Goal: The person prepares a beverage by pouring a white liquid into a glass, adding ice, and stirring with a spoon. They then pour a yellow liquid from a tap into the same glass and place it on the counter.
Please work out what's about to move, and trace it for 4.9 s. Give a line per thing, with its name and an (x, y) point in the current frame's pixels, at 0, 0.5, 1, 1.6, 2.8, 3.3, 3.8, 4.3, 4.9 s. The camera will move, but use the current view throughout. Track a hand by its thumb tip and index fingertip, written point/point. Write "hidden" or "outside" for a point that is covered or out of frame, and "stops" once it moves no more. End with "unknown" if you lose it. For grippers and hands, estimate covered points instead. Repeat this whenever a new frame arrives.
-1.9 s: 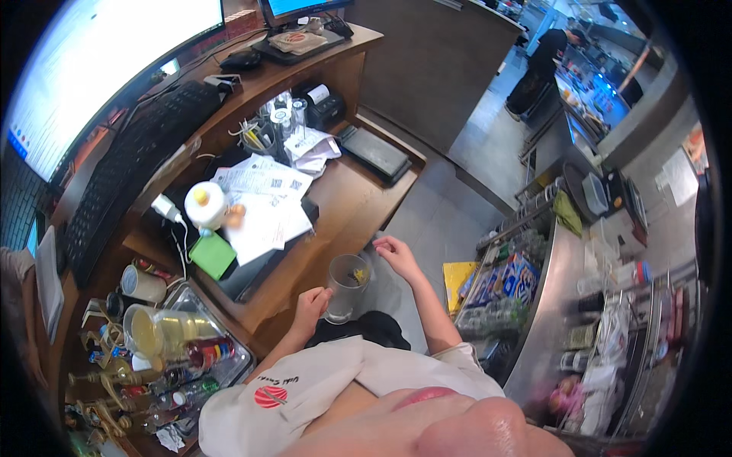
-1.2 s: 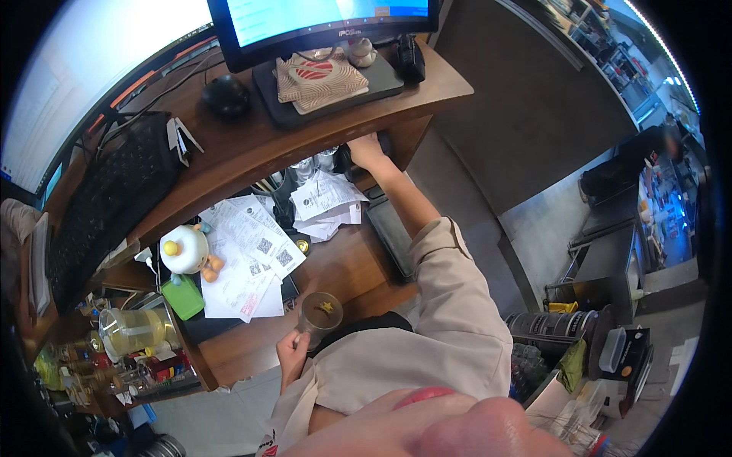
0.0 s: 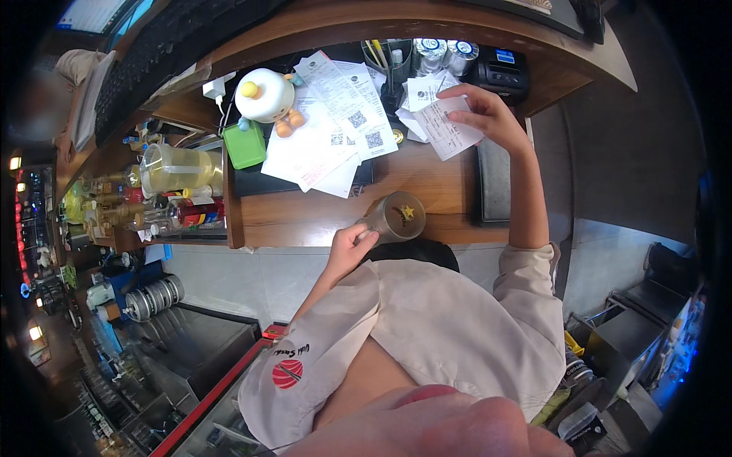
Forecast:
glass beer mug with yellow star: (396, 218) (394, 218) (396, 215) (403, 259) (616, 170) (619, 162) (550, 264) (444, 341) (208, 367)
white paper order ticket: (447, 127) (451, 132) (449, 131) (482, 177) hidden hidden hidden hidden hidden
left hand: (375, 234)/(361, 243) (375, 234)/(361, 244) (377, 232)/(364, 245) (397, 282)/(394, 300) (615, 179)/(614, 191) (619, 170)/(618, 182) (546, 287)/(542, 284) (451, 378)/(447, 369) (218, 384)/(232, 386)
right hand: (451, 117)/(441, 98) (449, 121)/(434, 107) (450, 108)/(430, 106) (481, 175)/(461, 130) unknown

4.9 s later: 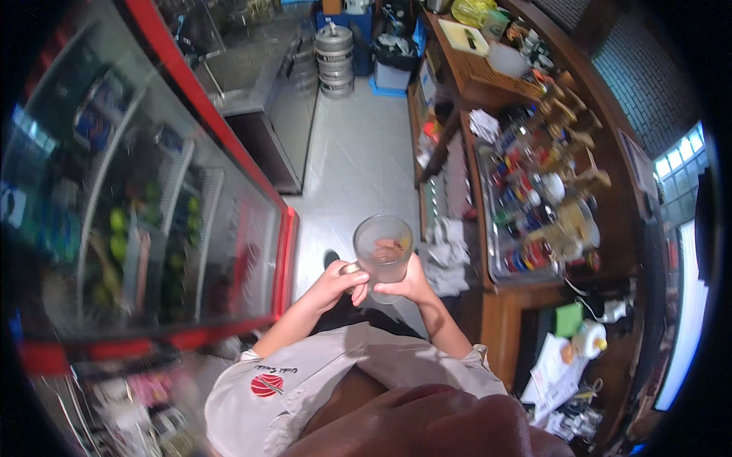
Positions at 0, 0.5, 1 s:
glass beer mug with yellow star: (383, 252) (394, 66) outside
left hand: (367, 278)/(360, 297) (377, 71)/(370, 75) outside
right hand: (377, 293)/(379, 246) (381, 84)/(392, 67) outside

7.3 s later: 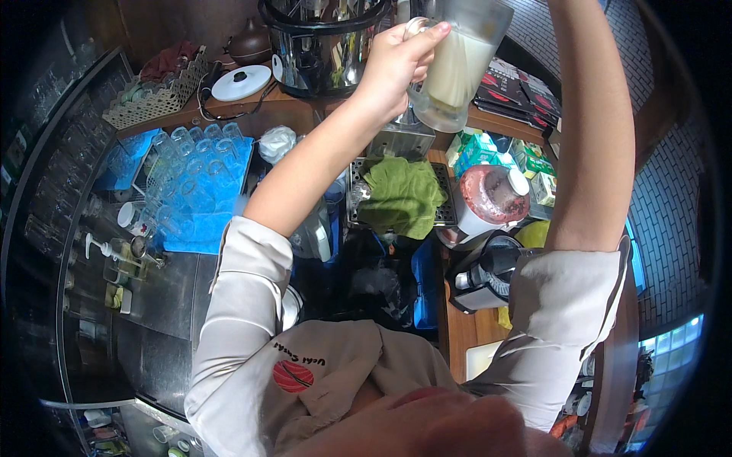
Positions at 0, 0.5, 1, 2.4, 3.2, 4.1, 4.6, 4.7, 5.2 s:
glass beer mug with yellow star: (460, 63) (459, 64) (446, 70) (521, 342) outside outside stops
left hand: (445, 30)/(425, 46) (445, 32)/(424, 49) (438, 35)/(419, 53) (503, 300)/(493, 303) (469, 434)/(469, 433) (350, 380)/(350, 378) (360, 389)/(358, 386) (362, 398)/(360, 395) (433, 431)/(435, 429)

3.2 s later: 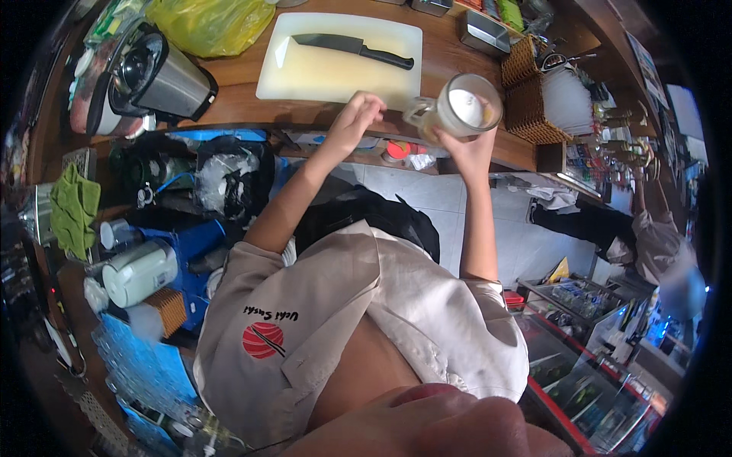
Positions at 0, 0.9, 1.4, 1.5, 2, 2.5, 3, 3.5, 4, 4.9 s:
glass beer mug with yellow star: (460, 110) (488, 88) (488, 88) (488, 88) (488, 88) (486, 88) (528, 42) (538, 41) (531, 45) (526, 41)
left hand: (377, 110)/(380, 109) (319, 222)/(318, 221) (328, 214)/(325, 216) (338, 215)/(335, 216) (376, 152)/(376, 148) (471, 103)/(454, 99) (511, 41)/(495, 40) outside outside outside
right hand: (434, 128)/(476, 99) (454, 152)/(456, 145) (325, 307)/(320, 317) (326, 309)/(322, 319) (386, 200)/(373, 203) (448, 187)/(447, 184) (445, 164)/(442, 162) (403, 173)/(400, 170) (396, 176)/(393, 174) (397, 174)/(393, 171)

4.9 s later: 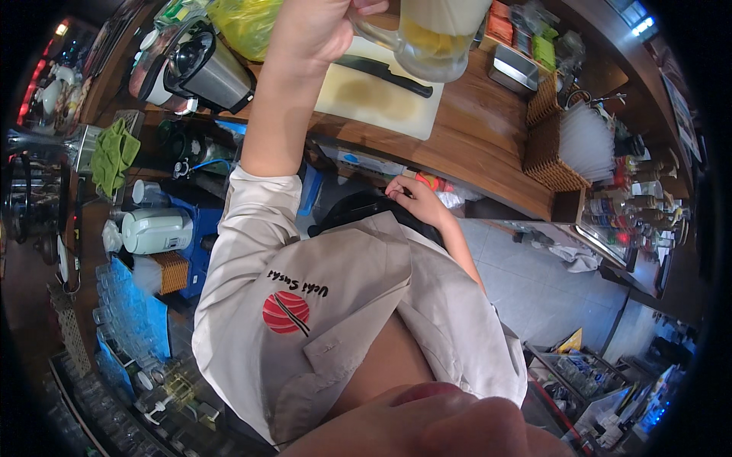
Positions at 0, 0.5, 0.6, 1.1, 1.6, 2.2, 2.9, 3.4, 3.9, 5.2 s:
glass beer mug with yellow star: (438, 27) (436, 25) (460, 20) (483, 93) (497, 103) (499, 102) (478, 106) (482, 108) (477, 110) (471, 117)
left hand: outside outside outside (456, 77)/(446, 84) (477, 93)/(463, 100) (478, 99)/(474, 108) (475, 135)/(466, 94) (473, 140)/(470, 106) (451, 93)/(466, 96) (448, 106)/(453, 103)
right hand: (394, 196)/(391, 193) (393, 198)/(390, 194) (394, 198)/(391, 195) (392, 228)/(385, 219) (396, 245)/(395, 230) (405, 240)/(402, 225) (513, 152)/(509, 144) (518, 114)/(494, 97) (507, 114)/(488, 103) (493, 116)/(475, 110)

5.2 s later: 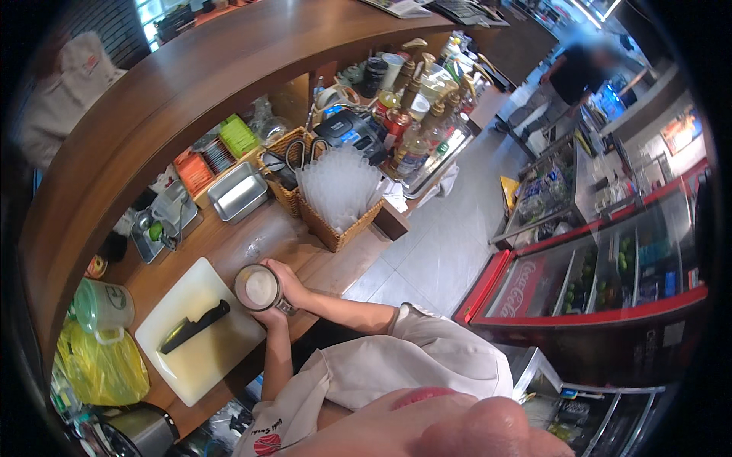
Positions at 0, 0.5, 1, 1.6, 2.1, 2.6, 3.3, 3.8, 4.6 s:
glass beer mug with yellow star: (262, 289) (258, 286) (258, 286) (269, 277) (271, 273) (272, 263) (267, 269) (270, 266) (268, 258)
left hand: (243, 292)/(243, 278) (239, 291)/(241, 273) (240, 292)/(242, 275) (253, 284)/(250, 275) (245, 286)/(249, 269) (266, 290)/(249, 270) (291, 283)/(266, 266) (294, 279)/(264, 262) (291, 273)/(250, 263)
right hand: (270, 259)/(257, 270) (269, 259)/(259, 271) (269, 260)/(259, 271) (274, 258)/(263, 265) (274, 259)/(268, 253) (285, 246)/(283, 253) (285, 303)/(295, 304) (281, 293)/(295, 298) (283, 285)/(298, 289)

